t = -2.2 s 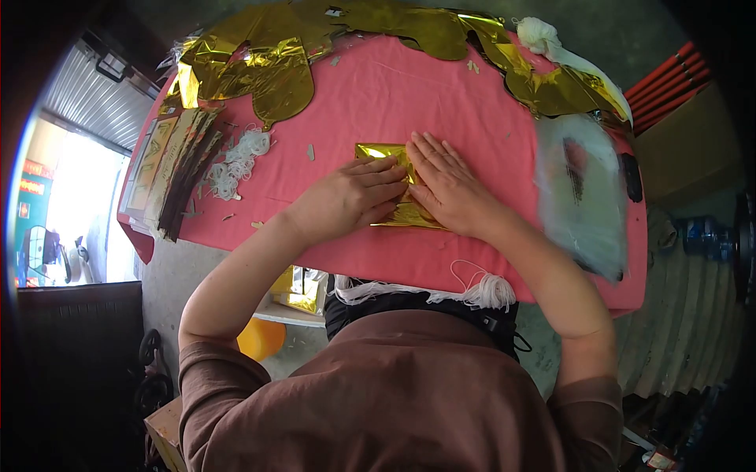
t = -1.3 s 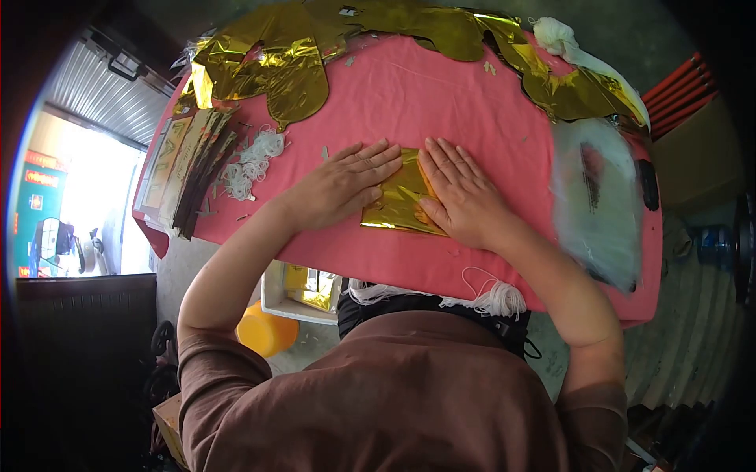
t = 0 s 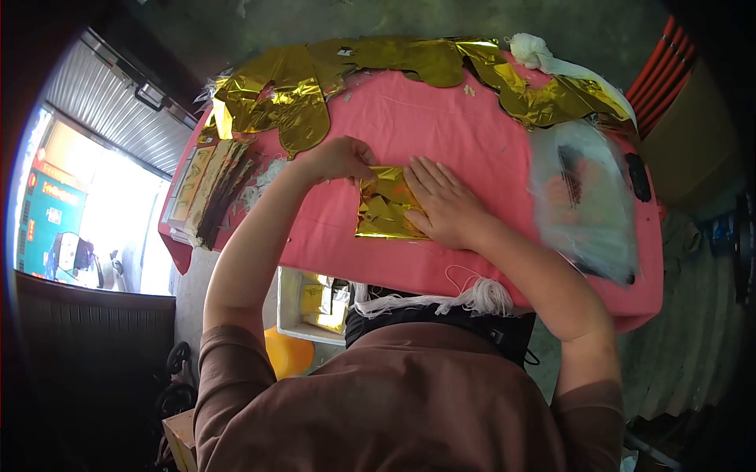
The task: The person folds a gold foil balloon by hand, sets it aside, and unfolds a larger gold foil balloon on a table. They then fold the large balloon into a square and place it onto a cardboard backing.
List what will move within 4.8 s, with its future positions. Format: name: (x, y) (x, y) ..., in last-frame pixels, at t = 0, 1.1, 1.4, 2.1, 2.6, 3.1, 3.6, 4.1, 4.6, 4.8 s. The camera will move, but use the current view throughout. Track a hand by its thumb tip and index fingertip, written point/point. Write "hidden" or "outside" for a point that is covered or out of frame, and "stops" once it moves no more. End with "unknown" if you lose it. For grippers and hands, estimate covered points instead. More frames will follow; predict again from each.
folded gold foil balloon: (399, 203) (393, 187) (393, 132) (409, 187) (408, 187) (411, 167) (460, 106) (471, 106) (468, 107) (461, 109)
printed cardboard backing card: hidden hidden hidden hidden (186, 190) (178, 181) (351, 198) (320, 141) (329, 160) (348, 197)
left hand: (374, 178)/(371, 176) (346, 172)/(348, 167) (353, 146)/(349, 138) (290, 163)/(286, 151) (223, 145)/(220, 136) (186, 113)/(184, 109) (389, 116)/(378, 113) (358, 66)/(337, 64) (271, 58)/(277, 71) (323, 112)/(324, 112)
right hand: (410, 212)/(412, 167) (428, 179)/(423, 172) (450, 151)/(448, 143) (439, 177)/(438, 189) (438, 181)/(433, 187) (447, 163)/(440, 170) (497, 127)/(487, 124) (502, 123)/(495, 122) (501, 126)/(491, 119) (498, 127)/(486, 122)

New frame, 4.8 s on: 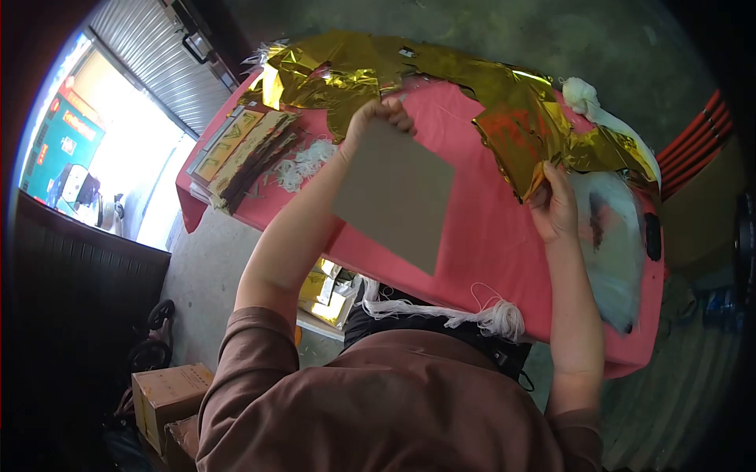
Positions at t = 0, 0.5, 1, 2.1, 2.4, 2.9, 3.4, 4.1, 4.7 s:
folded gold foil balloon: (519, 139) (502, 149) (445, 201) (449, 201) (450, 200) (449, 200) (448, 202) stops
printed cardboard backing card: (393, 195) (435, 200) stops
left hand: (388, 106)/(390, 106) (384, 172)/(380, 164) (396, 212)/(403, 188) (448, 230)/(470, 203) (449, 232)/(469, 202) (446, 200)/(459, 181) (473, 165)/(479, 163) (476, 168)/(478, 167) (487, 170)/(479, 172)
right hand: (548, 164)/(537, 157) (535, 166)/(523, 164) (477, 192)/(476, 202) (473, 228)/(477, 188) (471, 231)/(480, 187) (451, 232)/(470, 182) stops

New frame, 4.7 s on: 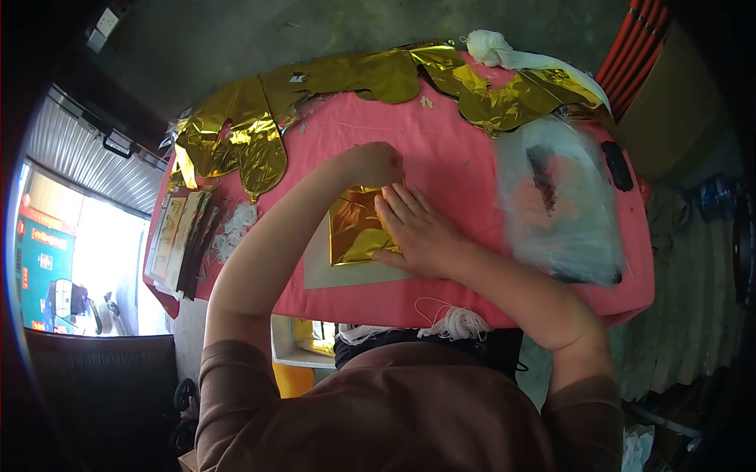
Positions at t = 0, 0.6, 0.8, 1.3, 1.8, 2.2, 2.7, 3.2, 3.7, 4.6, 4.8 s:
left hand: (399, 174)/(396, 177) (393, 176)/(396, 175) (393, 173)/(396, 170) (391, 176)/(388, 172) (388, 182)/(384, 168) (378, 172)/(361, 167) (384, 179)/(392, 169) (384, 179)/(399, 170) (387, 177)/(399, 173) (392, 174)/(390, 177) (393, 172)/(389, 178)

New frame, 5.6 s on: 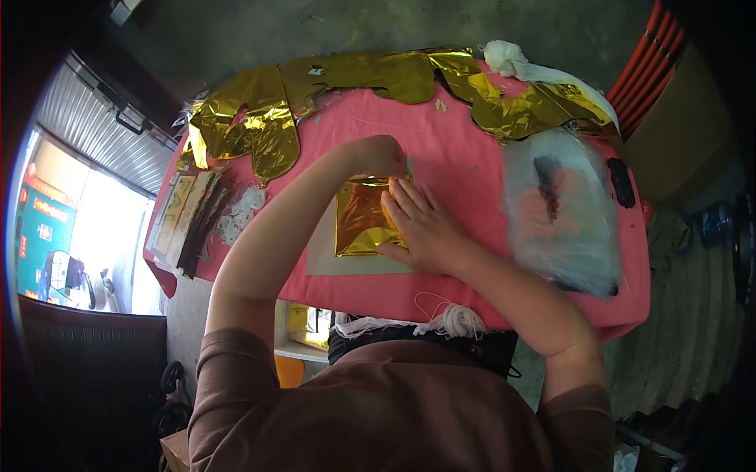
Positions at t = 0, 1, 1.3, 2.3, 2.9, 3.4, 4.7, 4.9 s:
left hand: (400, 176)/(391, 174) (406, 169)/(389, 170) (395, 176)/(394, 177) (395, 175)/(392, 168) (384, 180)/(382, 170) unknown
right hand: (383, 247)/(390, 192) (383, 246)/(389, 190) (384, 246)/(389, 190) (385, 245)/(391, 189) (384, 245)/(391, 189) (386, 247)/(400, 182) (379, 249)/(389, 176) unknown

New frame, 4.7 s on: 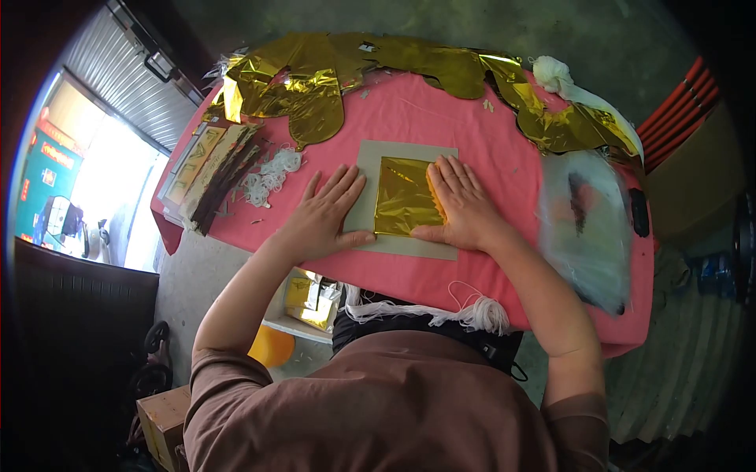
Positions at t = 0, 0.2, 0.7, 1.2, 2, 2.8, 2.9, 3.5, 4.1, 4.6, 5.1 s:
folded gold foil balloon: (413, 198) (428, 197) (462, 193) (463, 193) (461, 194) hidden hidden hidden (460, 192) stops
printed cardboard backing card: (404, 198) (404, 198) (404, 198) (404, 198) (454, 193) stops
clear plastic bag with printed text: hidden hidden hidden (592, 227) (363, 176) (359, 181) (364, 176) stops
left hand: (371, 239)/(359, 173) (380, 234)/(374, 169) (443, 198)/(443, 161) (534, 184)/(543, 184) (306, 148)/(313, 143) (396, 222)/(401, 186) (386, 231)/(393, 202) (396, 168)/(386, 159) (393, 165)/(386, 160) (402, 172)/(397, 164) (445, 215)/(458, 161)

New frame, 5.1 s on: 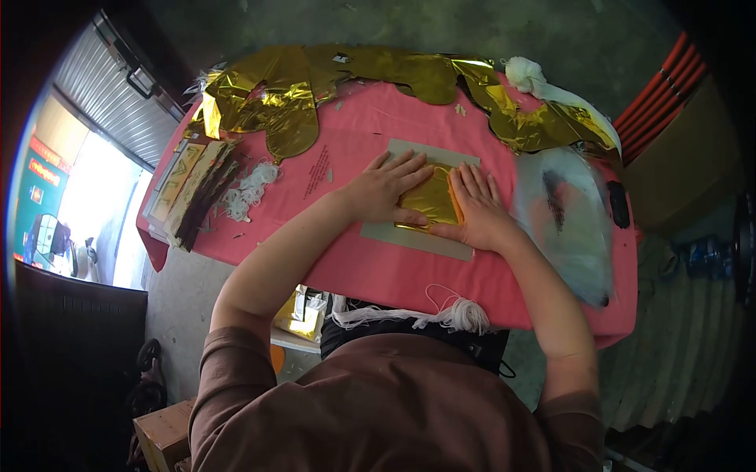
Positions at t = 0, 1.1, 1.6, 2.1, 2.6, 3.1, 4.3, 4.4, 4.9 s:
left hand: (421, 220)/(430, 167) (375, 177)/(365, 159) (371, 170)/(364, 166) (382, 167)/(366, 169) (390, 185)/(385, 181) (424, 221)/(437, 198) (417, 179)/(419, 193) (426, 177)/(426, 191) (406, 173)/(407, 168)

